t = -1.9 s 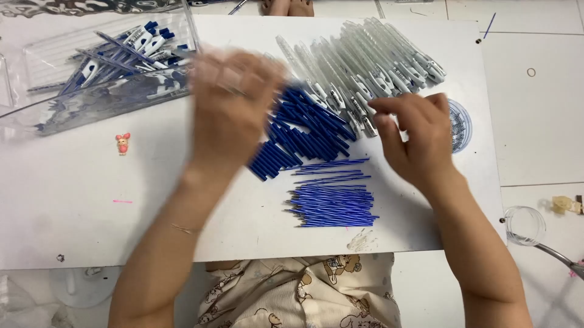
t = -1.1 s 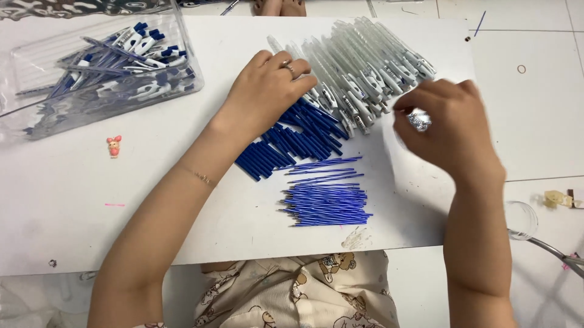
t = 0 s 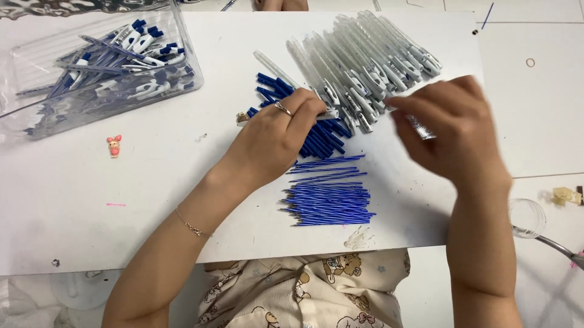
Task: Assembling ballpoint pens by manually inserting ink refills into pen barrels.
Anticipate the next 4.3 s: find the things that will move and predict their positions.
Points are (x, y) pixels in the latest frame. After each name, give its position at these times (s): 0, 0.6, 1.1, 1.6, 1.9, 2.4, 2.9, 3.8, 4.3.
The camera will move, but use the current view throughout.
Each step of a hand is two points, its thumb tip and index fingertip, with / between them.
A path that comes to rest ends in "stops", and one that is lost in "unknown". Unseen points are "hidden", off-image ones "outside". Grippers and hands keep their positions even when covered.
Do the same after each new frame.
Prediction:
clear pen barrel with white clip: (297, 109) (293, 114) (276, 97) (270, 121) (272, 123) (274, 122) (262, 101) (267, 114) (283, 127)
thin blue ink refill: hidden (323, 159) (323, 159) (342, 114) (337, 114) hidden hidden hidden hidden
dark blue pen plunger: hidden hidden hidden hidden hidden hidden (326, 127) (330, 109) (331, 125)
left hand: (311, 116)/(319, 106) (308, 119)/(321, 107) (281, 95)/(291, 85) (283, 114)/(291, 117) (285, 117)/(294, 118) (289, 117)/(300, 115) (278, 97)/(288, 89) (290, 110)/(299, 106) (310, 120)/(326, 119)
right hand: (399, 108)/(390, 106) (344, 136)/(347, 93) (354, 162)/(353, 157) (387, 114)/(383, 114) (386, 111)/(380, 114) (340, 127)/(360, 83) (333, 131)/(331, 125) (350, 104)/(348, 106) (335, 124)/(332, 109)

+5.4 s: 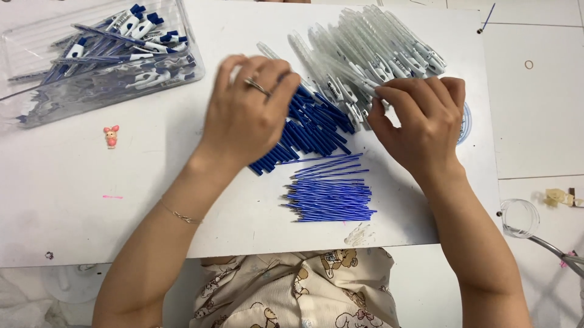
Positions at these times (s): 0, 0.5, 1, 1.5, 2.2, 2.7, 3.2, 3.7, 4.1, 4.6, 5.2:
clear pen barrel with white clip: (351, 77) (288, 108) (280, 102) (280, 106) (283, 102) (297, 121) (295, 122) (307, 124) (314, 134) (319, 147) (318, 142)
small metal spring: hidden hidden hidden hidden hidden hidden hidden (384, 135) (342, 138) (378, 128) hidden
left hand: (279, 84)/(293, 78) (300, 99)/(306, 90) (289, 100)/(298, 87) (286, 102)/(294, 90) (278, 113)/(288, 100) (306, 121)/(315, 110) (305, 121)/(311, 112) (324, 133)/(317, 125) (341, 145)/(326, 139) (327, 153)/(333, 145) (326, 146)/(328, 140)
right hand: (382, 92)/(379, 94) (352, 141)/(353, 136) (358, 171)/(351, 161) (438, 125)/(431, 109) (443, 124)/(441, 108) (448, 117)/(449, 107) (436, 129)/(430, 115) (398, 142)/(395, 128) (346, 146)/(348, 139) (398, 121)/(407, 114) (354, 145)/(360, 116)

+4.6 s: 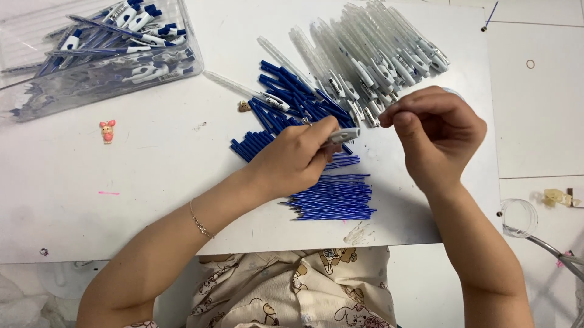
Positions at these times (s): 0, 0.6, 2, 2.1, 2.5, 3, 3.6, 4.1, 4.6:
clear pen barrel with white clip: (318, 144) (316, 138) (289, 102) (291, 97) (289, 101) (272, 94) (270, 109) (277, 124) (282, 125)
thin blue ink refill: hidden hidden hidden hidden (316, 163) (307, 154) (343, 104) (333, 119) (339, 117)
dark blue pen plunger: hidden hidden hidden hidden hidden hidden (399, 81) (380, 101) (421, 115)
left hand: (326, 150)/(332, 142) (324, 143)/(328, 137) (298, 106)/(307, 107) (296, 106)/(310, 106) (296, 106)/(305, 107) (269, 94)/(281, 88) (270, 102)/(283, 100) (280, 119)/(295, 117) (289, 122)/(305, 114)
right hand: (399, 118)/(408, 111) (354, 142)/(361, 113) (355, 129)/(357, 130) (361, 135)/(350, 134) (340, 161)/(345, 159) (329, 159)/(336, 156) (383, 99)/(382, 99) (378, 113)/(369, 115) (409, 116)/(399, 133)

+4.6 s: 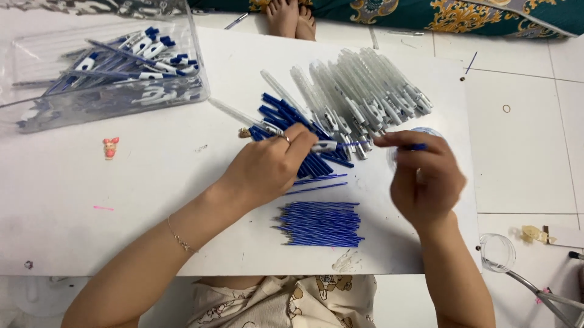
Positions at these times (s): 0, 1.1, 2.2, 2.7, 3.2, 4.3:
clear pen barrel with white clip: (294, 149) (307, 176) (140, 73) stops
clear pen barrel with white clip: (247, 119) (247, 119) (247, 119) (249, 116) (269, 136) (297, 145)
dark blue pen plunger: (412, 147) (346, 172) hidden hidden hidden hidden
left hand: (293, 145)/(308, 139) (318, 158)/(320, 159) outside (263, 119)/(268, 122) (280, 133)/(280, 144) (300, 148)/(309, 153)
right hand: (402, 147)/(393, 161) (348, 172)/(342, 150) (338, 158)/(339, 153) (337, 159)/(335, 153) (338, 153)/(328, 144) (378, 146)/(374, 150)

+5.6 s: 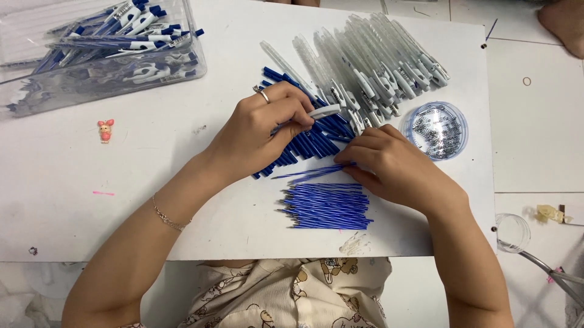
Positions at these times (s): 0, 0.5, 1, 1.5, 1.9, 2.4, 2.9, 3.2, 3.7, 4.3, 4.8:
thin blue ink refill: (308, 171) (330, 141) (377, 117) (370, 122) (374, 117) (363, 126) (363, 126) (376, 117) (363, 121) hidden hidden
right hand: (352, 173)/(341, 162) (376, 145)/(371, 138) (426, 122)/(420, 116) (417, 127)/(412, 120) (424, 120)/(421, 115) (402, 124)/(402, 127) (406, 124)/(405, 127) (426, 118)/(423, 115) (405, 118)/(404, 118) (353, 146)/(353, 139) (365, 141)/(362, 136)

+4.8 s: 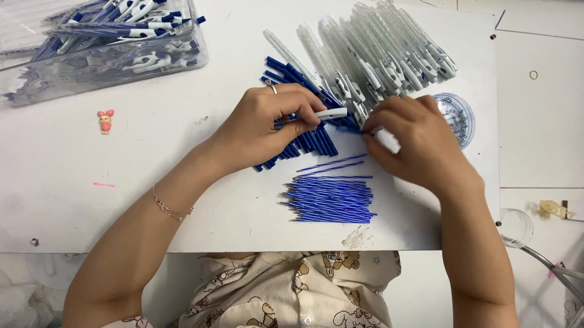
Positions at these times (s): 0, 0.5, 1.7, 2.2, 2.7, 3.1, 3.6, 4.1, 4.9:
clear pen barrel with white clip: (297, 119) (296, 120) (115, 22) (127, 25) (139, 29) stops
clear pen barrel with white clip: (296, 63) (296, 63) (296, 63) (296, 63) (300, 64) (296, 66) (317, 81) (350, 122) (358, 110)
thin blue ink refill: (330, 162) (330, 162) (330, 162) (326, 167) (331, 166) (341, 145) (382, 92) (356, 129) (458, 81)
dark blue pen plunger: (354, 130) (363, 115) hidden hidden (202, 17) stops
left hand: (310, 125)/(313, 127) (308, 125)/(312, 129) (139, 11)/(153, 3) (221, 27)/(223, 30) (261, 61)/(284, 54) (282, 58)/(281, 65) (302, 84)/(305, 85) (335, 134)/(339, 137) (327, 118)/(339, 112)
right hand: (371, 136)/(369, 131) (383, 114)/(385, 117) (342, 166)/(337, 159) (340, 170)/(338, 166) (348, 170)/(344, 163) (360, 153)/(352, 149) (387, 121)/(360, 126) (338, 142)/(338, 138) (420, 97)/(419, 99)

